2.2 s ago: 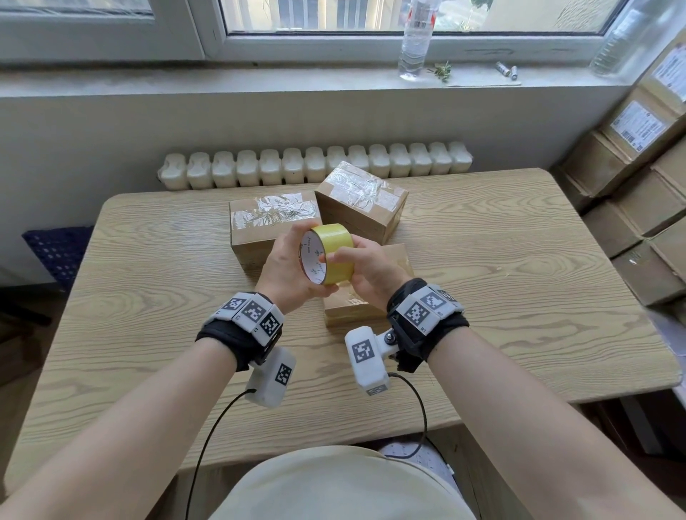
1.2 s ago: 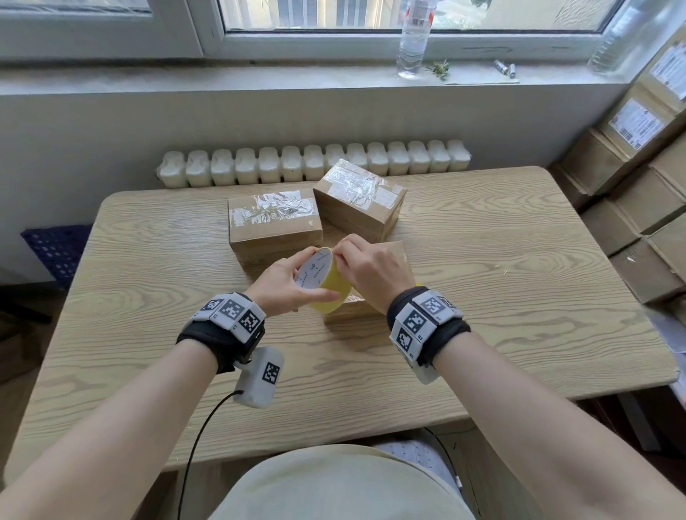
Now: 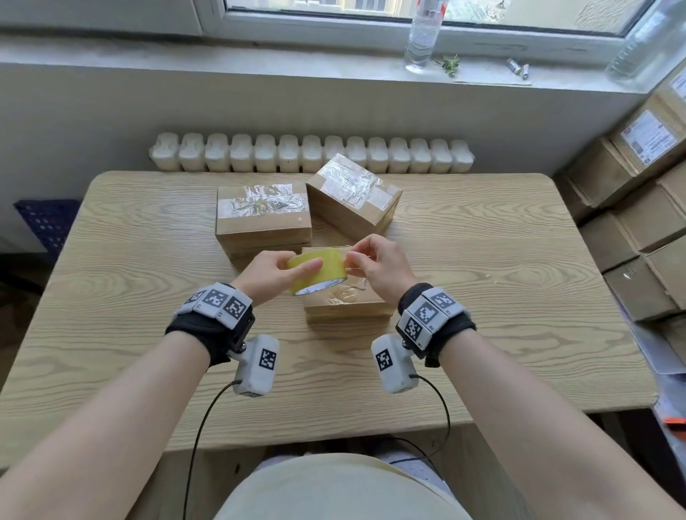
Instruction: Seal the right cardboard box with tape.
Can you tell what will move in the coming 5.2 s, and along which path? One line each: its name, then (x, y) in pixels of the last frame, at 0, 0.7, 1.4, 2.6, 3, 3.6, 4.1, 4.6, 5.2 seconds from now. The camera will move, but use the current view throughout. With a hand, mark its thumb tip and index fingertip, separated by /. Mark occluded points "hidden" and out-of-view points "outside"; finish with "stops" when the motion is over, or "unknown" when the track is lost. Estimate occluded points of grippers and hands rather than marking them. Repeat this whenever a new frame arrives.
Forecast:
yellow tape roll: (318, 270) (303, 276) (277, 285) (279, 286) (280, 284) (287, 288) (291, 285) (289, 289) (289, 292)
black and yellow utility knife: hidden (426, 303) (426, 303) (426, 303) (426, 303) (426, 303) (421, 300) (434, 287) (366, 316)
left hand: (323, 258)/(309, 277) (317, 261)/(288, 274) (306, 272)/(285, 281) (306, 277)/(297, 272) (309, 273)/(302, 268) (314, 274)/(309, 273) (316, 273)/(313, 271) (315, 273)/(309, 274) (315, 275)/(307, 275)
right hand: (348, 255)/(351, 256) (362, 264)/(370, 252) (381, 277)/(401, 261) (375, 262)/(386, 256) (335, 309)/(339, 270) (396, 321)/(377, 277) (404, 309)/(418, 296) (421, 292)/(434, 285) (348, 294)/(347, 303)

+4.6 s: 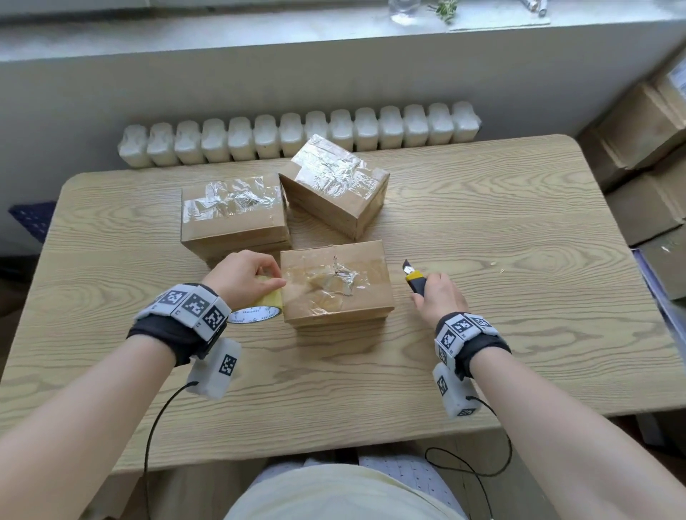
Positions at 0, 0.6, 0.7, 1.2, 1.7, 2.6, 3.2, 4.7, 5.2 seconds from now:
yellow tape roll: (257, 301) (258, 304) (258, 304) (257, 299) (255, 307) (255, 307) (218, 292) (264, 275) (284, 265)
black and yellow utility knife: (421, 291) (331, 339) (324, 342) (322, 345) (384, 329) (408, 321) (420, 316) stops
left hand: (286, 281)/(280, 283) (287, 284)/(278, 283) (287, 283)/(278, 282) (287, 283)/(282, 284) (283, 287)/(279, 286) (282, 287)/(277, 288) (250, 276)/(247, 277) (296, 251)/(285, 251) (310, 257)/(307, 253)
right hand: (413, 290)/(428, 281) (320, 306)/(322, 314) (313, 309)/(317, 316) (309, 310)/(317, 322) (370, 311)/(374, 303) (392, 271)/(401, 250) (318, 330)/(306, 287) (333, 256)/(344, 259) (342, 252)/(351, 251)

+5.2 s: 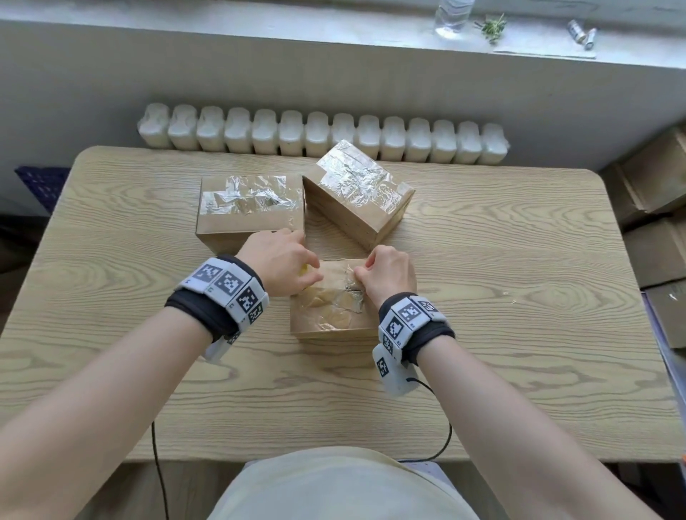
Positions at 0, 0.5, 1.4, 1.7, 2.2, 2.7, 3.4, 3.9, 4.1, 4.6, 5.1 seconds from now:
yellow tape roll: (300, 273) (296, 274) (288, 276) (282, 277) (276, 282) (273, 283) (274, 282) (280, 283) (281, 286) (276, 284) (272, 286)
black and yellow utility knife: (428, 340) (428, 340) (428, 340) (428, 340) (427, 342) (426, 344) (441, 310) (334, 323) (333, 325) (329, 330) (403, 306)
left hand: (329, 270)/(324, 263) (326, 266)/(324, 268) (319, 258)/(308, 248) (327, 268)/(303, 264) (310, 272)/(298, 270) (311, 273)/(300, 267) (309, 273)/(303, 263) (306, 258)/(302, 259) (304, 256)/(301, 260) (297, 253)/(298, 260) (296, 257)/(295, 261)
right hand: (359, 266)/(368, 265) (360, 259)/(376, 260) (312, 306)/(323, 261) (313, 307)/(323, 260) (355, 297)/(368, 258) (410, 350)/(430, 333) (431, 308)/(429, 307) (332, 315)/(324, 325) (331, 317)/(323, 327) (324, 319)/(320, 331) (396, 304)/(393, 300)

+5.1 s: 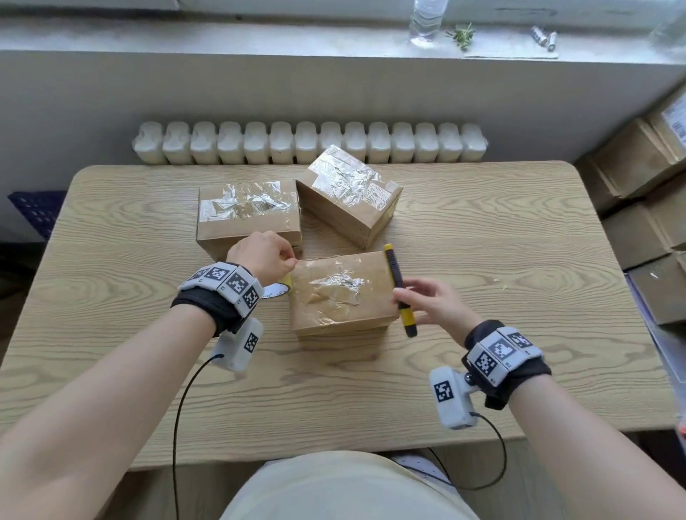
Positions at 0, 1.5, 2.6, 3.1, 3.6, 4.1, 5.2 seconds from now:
yellow tape roll: (273, 284) (254, 283) (276, 298) (302, 293) (256, 305) (259, 308) (261, 309)
left hand: (295, 255)/(295, 259) (268, 252)/(269, 256) (306, 270)/(304, 272) (313, 285)/(285, 295) (286, 291)/(256, 302) (289, 295)/(258, 305) (291, 297)/(260, 306)
right hand: (394, 292)/(391, 288) (305, 305)/(303, 268) (313, 279)/(314, 280) (334, 270)/(340, 271) (358, 281)/(365, 284) (348, 281)/(355, 284) (328, 317)/(342, 272)

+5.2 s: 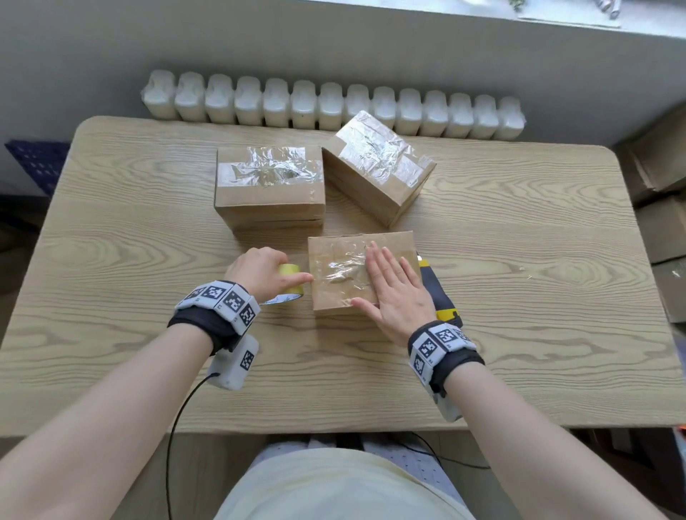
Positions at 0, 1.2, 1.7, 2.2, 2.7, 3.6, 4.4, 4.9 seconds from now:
yellow tape roll: (282, 284) (284, 232) (366, 237) (334, 230) (320, 236) (313, 245) (310, 245) (336, 244)
taped cardboard box: (362, 272) (344, 265) (373, 274) (392, 268) (381, 264) (375, 265) (367, 276) (340, 288)
left hand: (314, 274)/(280, 281) (283, 252)/(272, 188) (337, 240)/(347, 223) (294, 230)/(319, 214) (296, 238)/(307, 217) (280, 250)/(295, 232) (278, 247)/(309, 193) (308, 242)/(321, 213)
right hand: (354, 297)/(368, 251) (321, 288)/(333, 200) (374, 305)/(419, 210) (403, 307)/(436, 218) (390, 300)/(427, 212) (350, 294)/(367, 232) (338, 297)/(347, 201) (356, 309)/(379, 223)

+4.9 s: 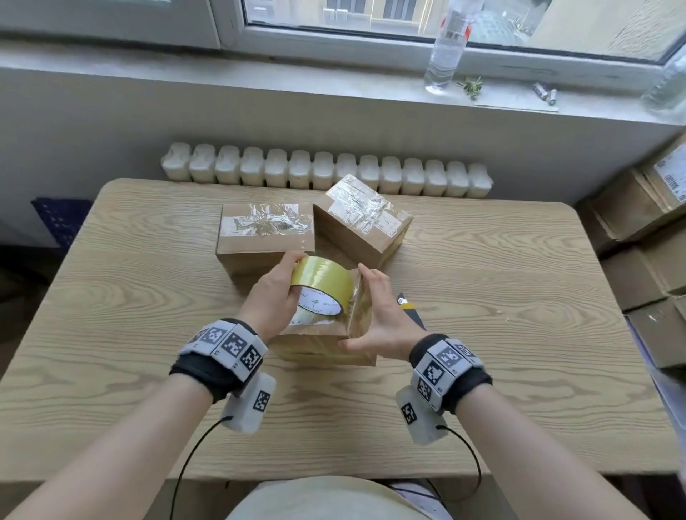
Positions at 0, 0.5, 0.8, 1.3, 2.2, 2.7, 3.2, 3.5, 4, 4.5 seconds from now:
yellow tape roll: (322, 285) (356, 326) (338, 317) (311, 306) (268, 300) (271, 307) (275, 299) (275, 300) (273, 303) (277, 299)
taped cardboard box: (326, 326) (321, 326) (335, 325) (333, 323) (338, 322) (341, 320) stops
left hand: (296, 283)/(309, 257) (329, 325)/(348, 299) (307, 318)/(325, 290) (285, 308)/(301, 283) (234, 303)/(252, 277) (239, 307)/(257, 286) (246, 304)/(254, 284) (245, 304)/(253, 284) (247, 309)/(252, 287) (249, 307)/(258, 278)
right hand: (338, 344)/(360, 267) (350, 386)/(376, 297) (359, 375)/(373, 300) (364, 370)/(376, 296) (374, 372)/(382, 296) (378, 368)/(382, 289) (377, 368)/(376, 319) (344, 354)/(352, 308) (320, 354)/(326, 306) (303, 352)/(309, 303)

